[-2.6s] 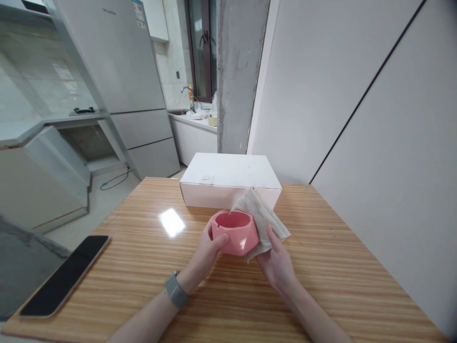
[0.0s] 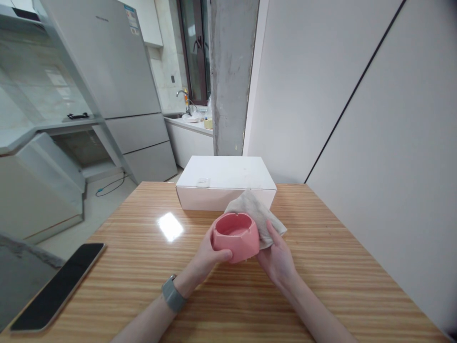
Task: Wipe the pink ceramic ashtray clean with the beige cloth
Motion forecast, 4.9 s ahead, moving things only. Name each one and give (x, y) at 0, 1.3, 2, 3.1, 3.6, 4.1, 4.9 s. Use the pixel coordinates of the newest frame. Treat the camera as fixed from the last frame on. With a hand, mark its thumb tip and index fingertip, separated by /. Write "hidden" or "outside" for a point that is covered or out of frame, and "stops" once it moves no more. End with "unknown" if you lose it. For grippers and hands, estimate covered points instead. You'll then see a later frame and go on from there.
pink ceramic ashtray: (236, 237) (238, 233) (229, 231) (236, 232) (233, 231) stops
left hand: (233, 253)/(227, 216) (233, 248)/(224, 213) (233, 241)/(219, 211) (239, 249)/(222, 213) (240, 245)/(219, 215) (239, 247)/(210, 211) (233, 240)/(215, 215)
right hand: (264, 218)/(253, 212) (267, 216)/(254, 210) (257, 222)/(247, 215) (267, 216)/(255, 210) (262, 220)/(254, 212) (259, 227)/(251, 218) (259, 229)/(253, 217)

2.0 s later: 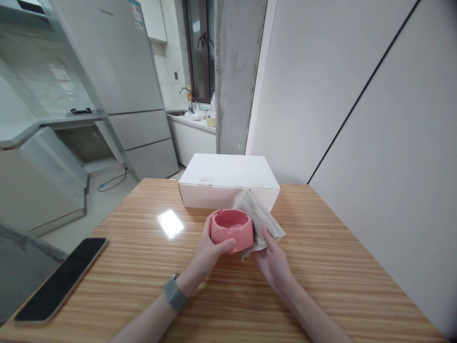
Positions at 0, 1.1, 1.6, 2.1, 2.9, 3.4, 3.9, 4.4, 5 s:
pink ceramic ashtray: (232, 230) (239, 231) (235, 230) (232, 229) (233, 232) (236, 238) (239, 241) (232, 237) (232, 234)
beige cloth: (260, 219) (263, 216) (262, 218) (260, 221) (259, 221) (261, 218) (261, 221) (254, 230) (257, 228)
left hand: (236, 240)/(221, 209) (241, 248)/(224, 212) (243, 244)/(221, 213) (242, 246)/(213, 209) (235, 239)/(217, 213) (231, 235)/(238, 226) (235, 241)/(227, 216) (225, 226)/(227, 218) (230, 233)/(224, 216)
right hand: (261, 222)/(250, 215) (270, 216)/(258, 210) (265, 220)/(257, 211) (262, 226)/(254, 217) (263, 229)/(257, 217) (269, 224)/(259, 217) (267, 227)/(254, 217) (260, 236)/(248, 229) (263, 231)/(249, 223)

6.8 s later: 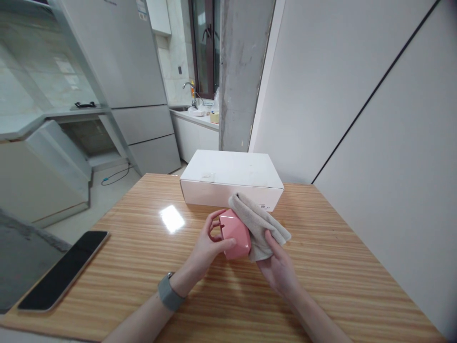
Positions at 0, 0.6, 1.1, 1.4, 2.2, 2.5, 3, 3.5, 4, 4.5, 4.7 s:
pink ceramic ashtray: (234, 234) (235, 237) (237, 233) (235, 234) (236, 240) (235, 241) (230, 244) (234, 235) (232, 238) (233, 238) (235, 234)
left hand: (236, 240)/(224, 212) (228, 228)/(227, 218) (235, 241)/(231, 215) (240, 250)/(227, 214) (234, 237)/(227, 220) (231, 231)/(229, 223) (222, 221)/(231, 219) (237, 251)/(230, 213) (227, 226)/(231, 219) (231, 234)/(230, 215) (242, 257)/(227, 212)
right hand: (265, 227)/(251, 222) (264, 230)/(251, 222) (264, 226)/(252, 221) (264, 225)/(251, 219) (262, 226)/(249, 221) (261, 228)/(248, 223) (258, 244)/(252, 231) (263, 230)/(254, 223) (261, 239)/(253, 231) (260, 237)/(254, 228) (264, 229)/(253, 222)

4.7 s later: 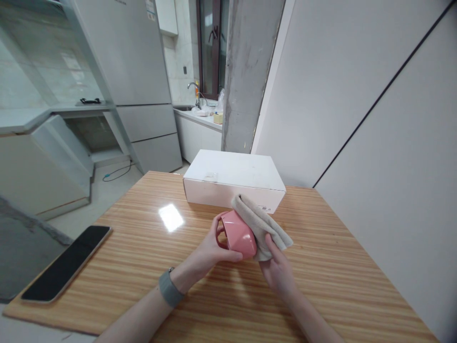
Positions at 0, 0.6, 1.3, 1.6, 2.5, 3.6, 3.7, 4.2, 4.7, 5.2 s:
pink ceramic ashtray: (237, 234) (238, 237) (237, 233) (236, 236) (235, 235) (228, 225) (228, 226) (224, 223) (224, 220) (218, 216)
beige cloth: (262, 226) (261, 228) (263, 225) (261, 227) (263, 229) (254, 230) (255, 232) (252, 235) (252, 232) (259, 229)
left hand: (243, 257)/(229, 213) (237, 238)/(233, 221) (242, 249)/(230, 212) (239, 246)/(228, 218) (233, 234)/(235, 218) (229, 229)/(218, 210) (230, 230)/(217, 209) (233, 234)/(213, 206) (232, 236)/(211, 199) (227, 229)/(207, 198)
right hand: (266, 231)/(255, 223) (265, 233)/(254, 226) (266, 230)/(255, 222) (266, 230)/(255, 223) (273, 232)/(262, 223) (259, 233)/(245, 225) (260, 231)/(246, 224) (262, 227)/(246, 220) (261, 222)/(249, 215) (266, 227)/(265, 217)

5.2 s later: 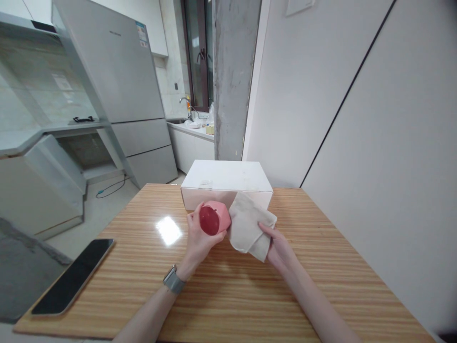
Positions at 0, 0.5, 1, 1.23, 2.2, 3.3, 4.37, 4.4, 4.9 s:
pink ceramic ashtray: (214, 218) (220, 222) (222, 225) (234, 229) (301, 235) (295, 237) stops
beige cloth: (251, 226) (318, 296) (315, 298) (318, 295) stops
left hand: (223, 229)/(204, 203) (228, 233)/(210, 206) (229, 236)/(213, 207) (240, 244)/(225, 210) (318, 251)/(295, 217) (227, 270)/(227, 285) (230, 278)/(230, 292) stops
right hand: (257, 224)/(256, 216) (318, 275)/(313, 263) (340, 302)/(345, 311) (336, 308)/(337, 305) (339, 293)/(349, 302) (239, 277)/(240, 286) (236, 282)/(239, 297) stops

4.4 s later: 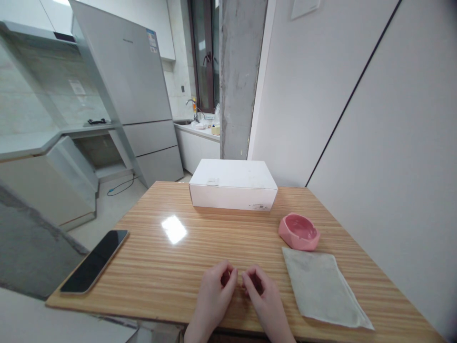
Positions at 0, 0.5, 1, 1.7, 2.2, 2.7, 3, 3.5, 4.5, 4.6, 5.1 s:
left hand: (236, 269)/(236, 283) (235, 269)/(236, 283) (237, 270)/(237, 283) (237, 270)/(237, 284) (237, 271)/(236, 284) (237, 270)/(237, 284) (237, 270)/(237, 284) (237, 270)/(237, 284) (294, 249)/(286, 215) (308, 255)/(286, 206) (305, 248)/(296, 215)
right hand: (242, 273)/(244, 287) (242, 273)/(244, 287) (242, 273)/(244, 287) (242, 273)/(244, 287) (241, 273)/(244, 287) (242, 273)/(244, 287) (241, 273)/(244, 288) (241, 273)/(244, 288) (255, 279)/(256, 298) stops

